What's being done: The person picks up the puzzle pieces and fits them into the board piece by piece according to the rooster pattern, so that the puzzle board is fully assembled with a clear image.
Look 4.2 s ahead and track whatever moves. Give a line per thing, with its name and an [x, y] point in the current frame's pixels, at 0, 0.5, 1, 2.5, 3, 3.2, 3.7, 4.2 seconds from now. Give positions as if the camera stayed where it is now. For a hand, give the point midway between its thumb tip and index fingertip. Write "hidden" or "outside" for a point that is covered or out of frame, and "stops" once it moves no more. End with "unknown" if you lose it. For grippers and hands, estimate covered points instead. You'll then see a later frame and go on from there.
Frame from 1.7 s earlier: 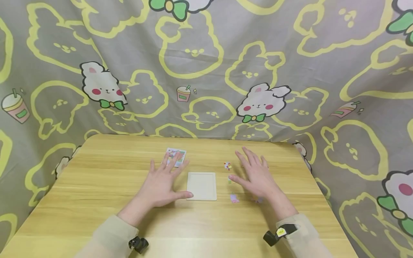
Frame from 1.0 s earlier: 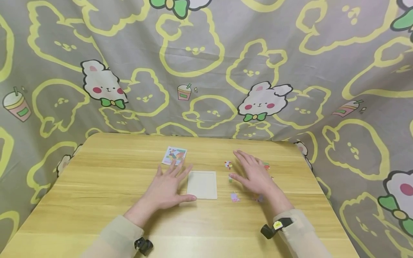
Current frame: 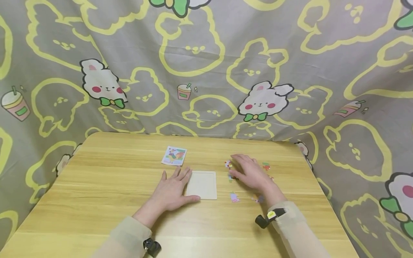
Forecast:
purple, red and yellow corner puzzle piece: [228, 164] [228, 164] [228, 165] [227, 166] [222, 166] [218, 166] [208, 171] [202, 175]
right hand: [231, 164] [228, 165] [227, 167] [227, 166] [221, 168] [218, 168] [209, 172] [201, 174]

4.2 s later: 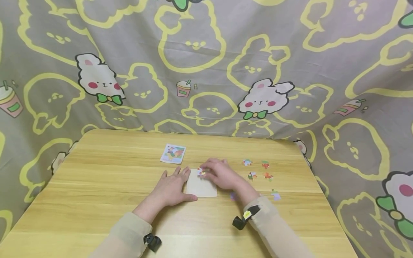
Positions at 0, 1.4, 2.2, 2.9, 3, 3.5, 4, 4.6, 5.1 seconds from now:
right hand: [201, 173] [193, 175] [196, 173] [226, 165] [230, 164] [243, 163] stops

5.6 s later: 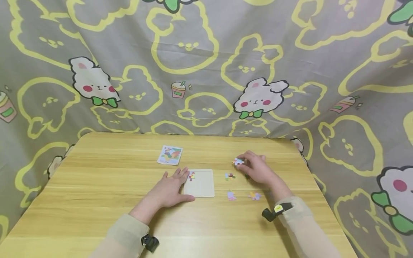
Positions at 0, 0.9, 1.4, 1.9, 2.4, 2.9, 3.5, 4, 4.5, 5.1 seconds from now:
light blue edge puzzle piece: [238, 162] [218, 165] [210, 167] [203, 171] [199, 174] stops
right hand: [238, 164] [217, 167] [208, 169] [201, 173] [197, 175] [196, 175] [196, 175] [197, 175] [209, 173] [229, 171]

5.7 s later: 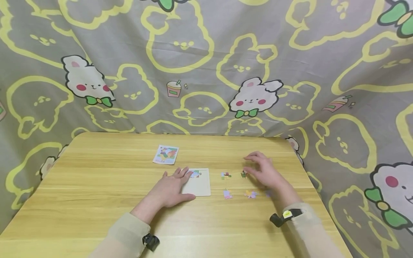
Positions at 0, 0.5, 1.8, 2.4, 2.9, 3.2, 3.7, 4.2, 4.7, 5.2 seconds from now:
green and orange corner puzzle piece: [258, 162] [259, 161] [255, 159] [241, 161] [229, 163] [223, 164] [215, 167] [206, 172] [202, 174] [201, 174]
right hand: [245, 165] [256, 162] [256, 160] [242, 161] [229, 164] [223, 165] [215, 169] [206, 172] [202, 174] [202, 174]

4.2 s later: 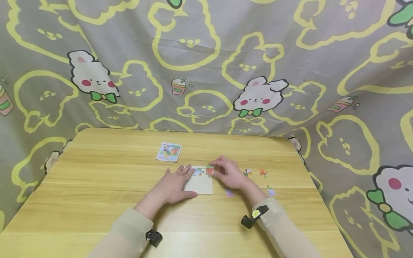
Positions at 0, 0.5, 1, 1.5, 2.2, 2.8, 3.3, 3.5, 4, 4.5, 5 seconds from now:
right hand: [209, 170] [205, 172] [205, 172] [204, 173] [204, 173] [204, 173] [216, 171] [223, 173] [227, 175] [226, 175] [220, 176]

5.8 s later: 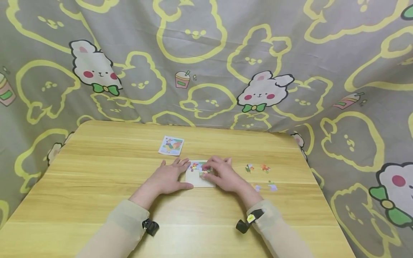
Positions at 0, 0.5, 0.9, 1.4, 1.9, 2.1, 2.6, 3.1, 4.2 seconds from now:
blue, green and dark red edge puzzle piece: [203, 174] [197, 174] stops
right hand: [202, 173] [194, 173] [191, 174] [190, 173] [192, 173] [193, 174] [193, 174] [194, 173] [243, 167]

